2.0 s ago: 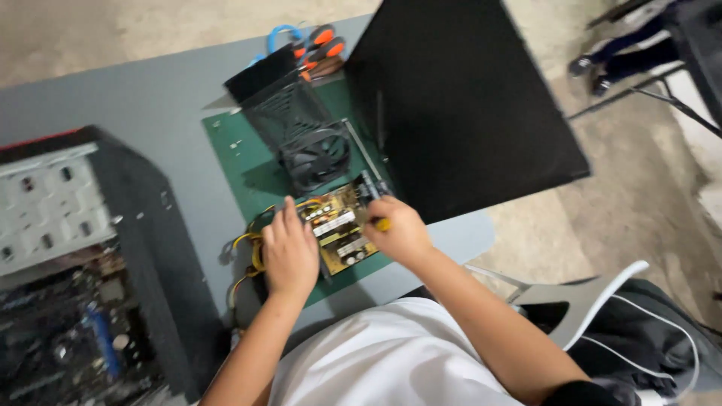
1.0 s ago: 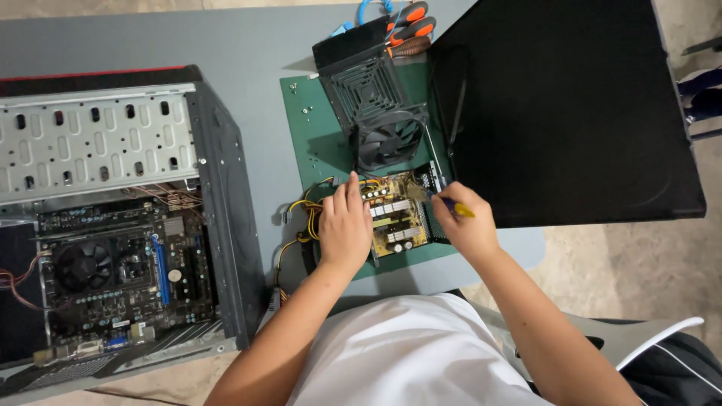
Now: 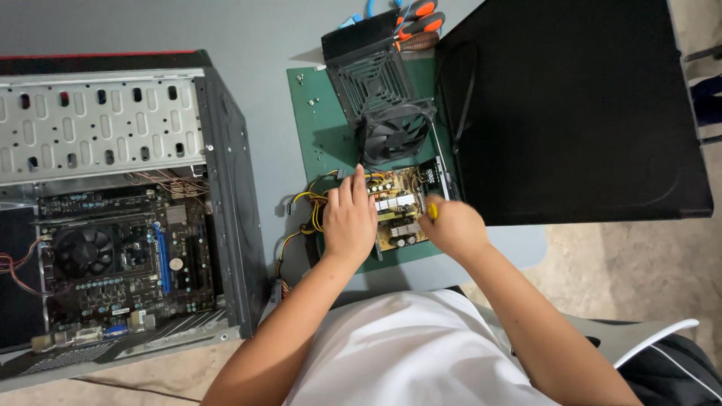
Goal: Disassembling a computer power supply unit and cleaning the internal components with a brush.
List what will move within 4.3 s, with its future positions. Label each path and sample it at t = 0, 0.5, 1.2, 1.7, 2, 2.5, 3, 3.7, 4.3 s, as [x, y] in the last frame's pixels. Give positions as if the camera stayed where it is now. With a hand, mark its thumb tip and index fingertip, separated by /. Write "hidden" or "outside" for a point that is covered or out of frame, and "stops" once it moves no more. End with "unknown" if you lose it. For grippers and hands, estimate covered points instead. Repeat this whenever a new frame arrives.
blue and yellow paintbrush: [432, 209] [444, 208] [438, 208] [434, 207] [431, 208] [435, 195] [412, 147] [399, 136] [430, 141]
right hand: [423, 220]/[431, 212] [431, 211]/[442, 211] [428, 214]/[438, 213] [427, 209]/[437, 219] [422, 220]/[431, 226] [425, 197]/[434, 196] [404, 160]/[411, 150] [392, 140]/[390, 135] [422, 141]/[423, 138]

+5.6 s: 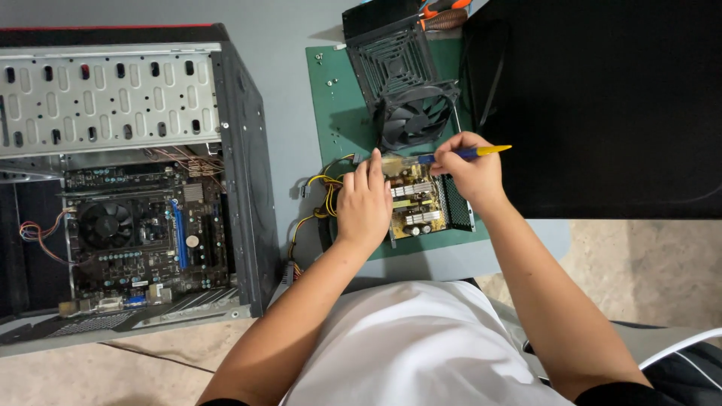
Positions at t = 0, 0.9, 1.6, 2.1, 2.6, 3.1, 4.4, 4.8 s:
blue and yellow paintbrush: [447, 157] [424, 176] [451, 152] [454, 156] [455, 154] [441, 153] [446, 116] [400, 116]
right hand: [438, 157]/[438, 152] [412, 178]/[412, 175] [435, 157]/[436, 153] [445, 158]/[446, 154] [446, 161]/[454, 157] [432, 161]/[441, 158] [443, 111]/[442, 111] [391, 123]/[398, 110]

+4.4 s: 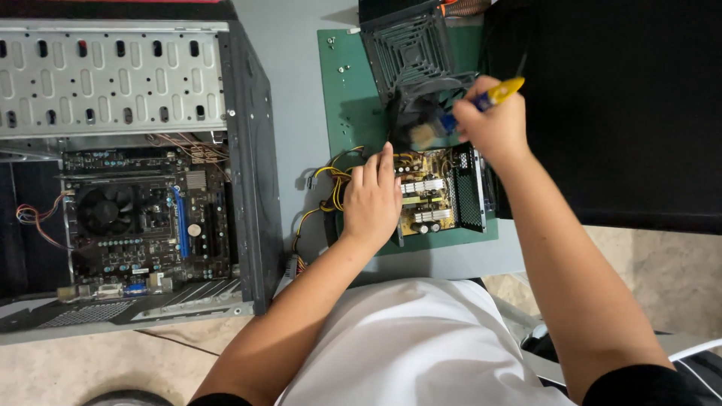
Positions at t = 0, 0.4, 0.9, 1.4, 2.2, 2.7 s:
blue and yellow paintbrush: [465, 112] [415, 110] [449, 130] [456, 141] [468, 142] [454, 164]
right hand: [461, 106]/[460, 106] [406, 116]/[413, 102] [434, 137]/[442, 126] [444, 143]/[451, 137] [462, 138]/[471, 138] [440, 167]/[445, 159]

